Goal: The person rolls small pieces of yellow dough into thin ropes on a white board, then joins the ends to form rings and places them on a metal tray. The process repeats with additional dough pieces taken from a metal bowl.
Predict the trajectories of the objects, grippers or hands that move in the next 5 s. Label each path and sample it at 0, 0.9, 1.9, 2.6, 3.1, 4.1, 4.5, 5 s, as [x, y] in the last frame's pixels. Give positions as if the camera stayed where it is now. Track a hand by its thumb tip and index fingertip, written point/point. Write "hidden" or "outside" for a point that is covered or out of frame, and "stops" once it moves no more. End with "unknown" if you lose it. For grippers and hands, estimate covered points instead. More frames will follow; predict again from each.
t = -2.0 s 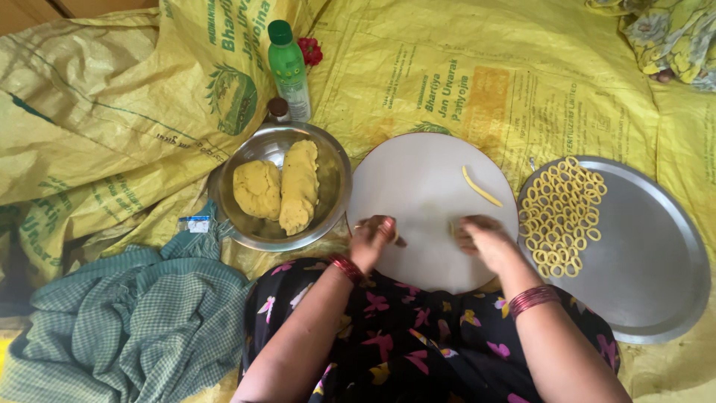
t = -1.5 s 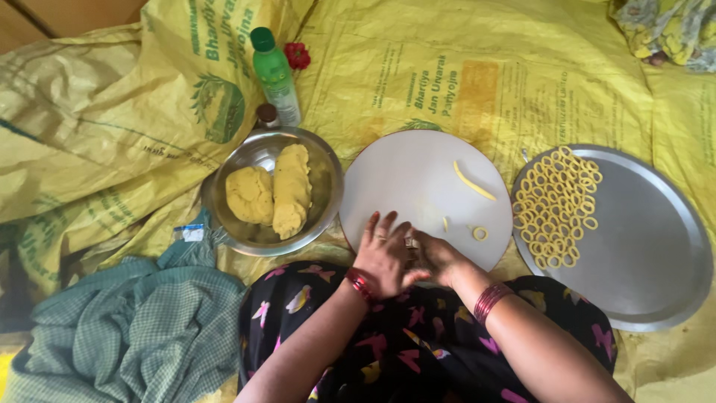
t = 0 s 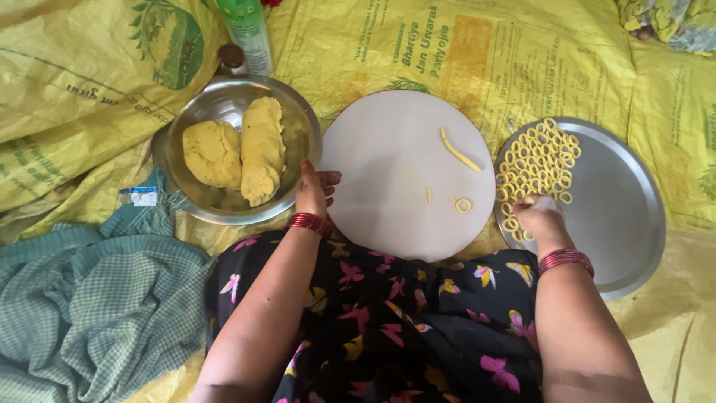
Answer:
yellow dough ring: [463, 205] [562, 213] hidden hidden hidden hidden hidden hidden
left hand: [301, 161]/[337, 176] [302, 161]/[337, 176] [303, 159]/[335, 174] [355, 182]/[360, 191] [359, 182]/[363, 189] [363, 163]/[362, 158] [377, 169]/[380, 168] [367, 159]/[372, 159]
right hand: [510, 206]/[514, 203] [537, 221]/[542, 216] [450, 194]/[452, 191] [422, 189]/[427, 183] [413, 199]/[417, 194] [283, 173]/[293, 156] [284, 166]/[283, 146] [297, 152]/[299, 149]

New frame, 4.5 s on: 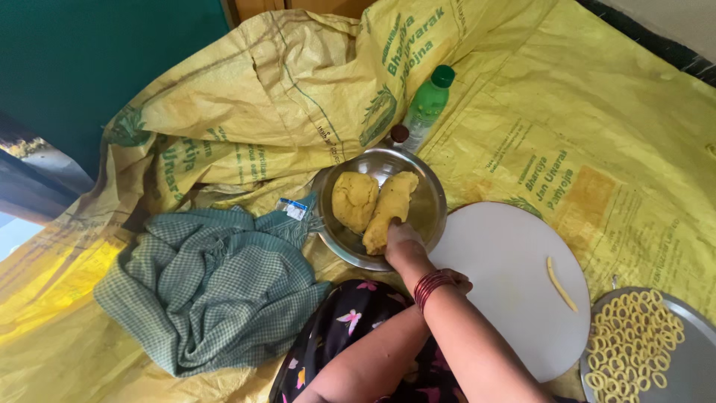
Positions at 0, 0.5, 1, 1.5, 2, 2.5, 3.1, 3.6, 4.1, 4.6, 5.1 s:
yellow dough piece / rope: hidden [399, 243] [509, 310] [477, 313] [498, 309] [520, 305] [525, 299] [529, 295] [460, 286] hidden hidden
left hand: [466, 279]/[468, 279] [461, 267]/[464, 268] [464, 292]/[458, 288] [453, 299]/[456, 300] [443, 281]/[447, 281] [441, 269]/[442, 271] [446, 270]/[444, 274] [443, 270]/[441, 274] [445, 262]/[443, 266] [438, 252]/[440, 253] [447, 241]/[449, 246]
right hand: [391, 243]/[396, 226] [402, 235]/[404, 233] [519, 311]/[520, 305] [486, 319]/[485, 310] [461, 319]/[459, 298] [502, 303]/[530, 291] [509, 325]/[515, 298] [532, 296]/[534, 289] [517, 309]/[519, 305] [452, 266]/[466, 246] [456, 302]/[484, 285]

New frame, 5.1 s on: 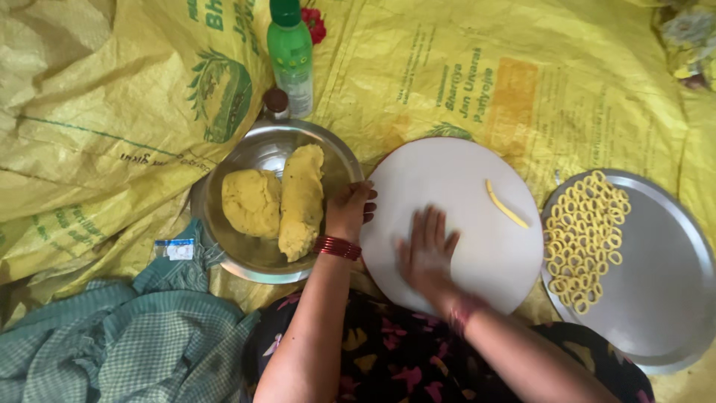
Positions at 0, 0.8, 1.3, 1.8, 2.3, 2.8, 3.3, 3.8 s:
yellow dough piece / rope: hidden hidden hidden [404, 256] [414, 253] [415, 210] [469, 228] [445, 236]
left hand: [366, 185]/[371, 187] [380, 180]/[388, 182] [383, 181]/[388, 184] [369, 193]/[371, 191] [361, 197]/[361, 195] [385, 185]/[388, 183] [388, 183]/[392, 183] [383, 180]/[386, 182]
right hand: [398, 241]/[420, 211] [400, 255]/[415, 219] [401, 184]/[421, 152] [413, 243]/[437, 216] [407, 273]/[435, 244] [421, 188]/[455, 169] [414, 214]/[427, 182] [409, 236]/[436, 205]

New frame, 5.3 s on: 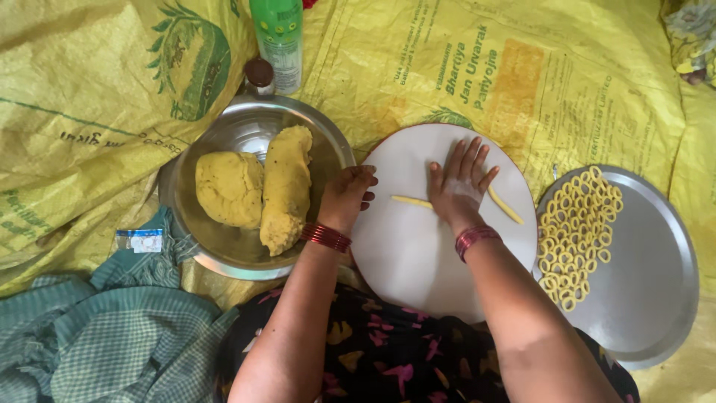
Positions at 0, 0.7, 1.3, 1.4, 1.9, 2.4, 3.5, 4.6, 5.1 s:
yellow dough piece / rope: [423, 204] [417, 247] [417, 193] [433, 201] [433, 243] [436, 202] [443, 231] [425, 243] [421, 202]
right hand: [432, 166]/[463, 142] [415, 264]/[434, 229] [423, 156]/[448, 130] [418, 167]/[437, 137] [415, 263]/[439, 226] [405, 179]/[435, 152] [377, 235]/[397, 198] [422, 253]/[444, 219] [427, 175]/[447, 145]

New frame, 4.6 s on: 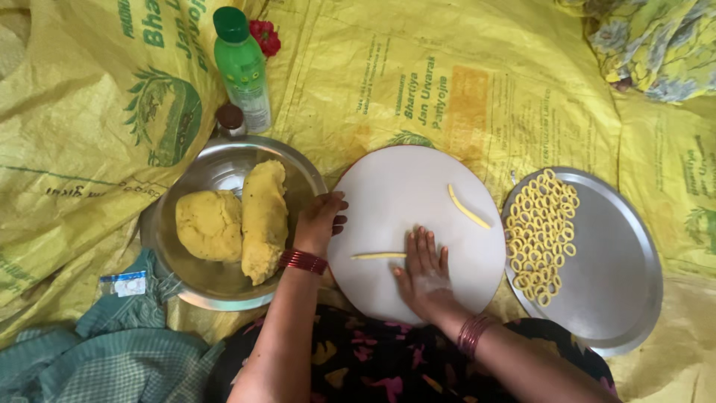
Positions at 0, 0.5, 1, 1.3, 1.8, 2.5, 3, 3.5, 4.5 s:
yellow dough piece / rope: [397, 255] [390, 217] [397, 261] [412, 241] [405, 234] [389, 261] [399, 259] [404, 266] [439, 256]
left hand: [337, 197]/[343, 196] [333, 199]/[338, 199] [334, 201]/[339, 199] [334, 201]/[340, 199] [334, 200]/[340, 198] [341, 235]/[339, 225] [386, 269]/[382, 260] [410, 285]/[407, 261] [205, 234]/[205, 204]
right hand: [394, 265]/[411, 230] [391, 191]/[406, 162] [385, 286]/[392, 245] [353, 224]/[376, 191] [345, 226]/[354, 189] [522, 228]/[489, 227] [406, 265]/[403, 236] [407, 268]/[399, 264] [445, 233]/[433, 233]

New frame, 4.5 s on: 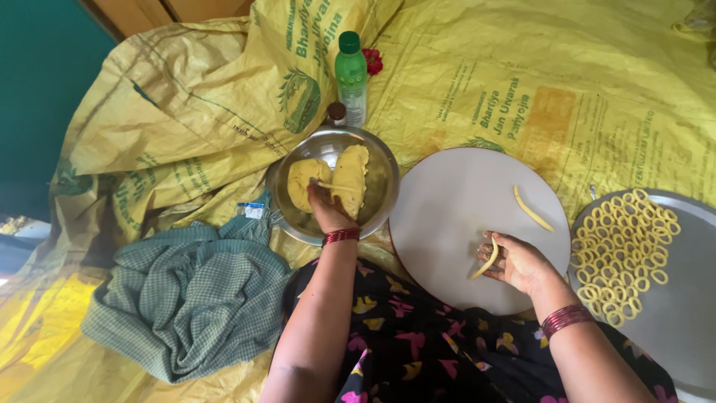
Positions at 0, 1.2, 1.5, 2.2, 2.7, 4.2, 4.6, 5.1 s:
yellow dough piece / rope: [490, 259] [444, 247] [444, 247] [450, 271] hidden [447, 260] [450, 250] [453, 237]
short yellow dough rope: [333, 186] [317, 189] [320, 194] [328, 199] [333, 197] stops
left hand: [309, 189]/[314, 176] [339, 179]/[326, 173] [340, 175]/[330, 168] [358, 177]/[349, 168] [367, 175]/[357, 166] [371, 176]/[362, 166] stops
right hand: [499, 237]/[488, 237] [465, 253]/[466, 239] [475, 240]/[496, 224] [459, 232]/[484, 213] [418, 231]/[435, 208] [457, 228]/[482, 212] [429, 232]/[448, 208] [452, 246]/[471, 222]

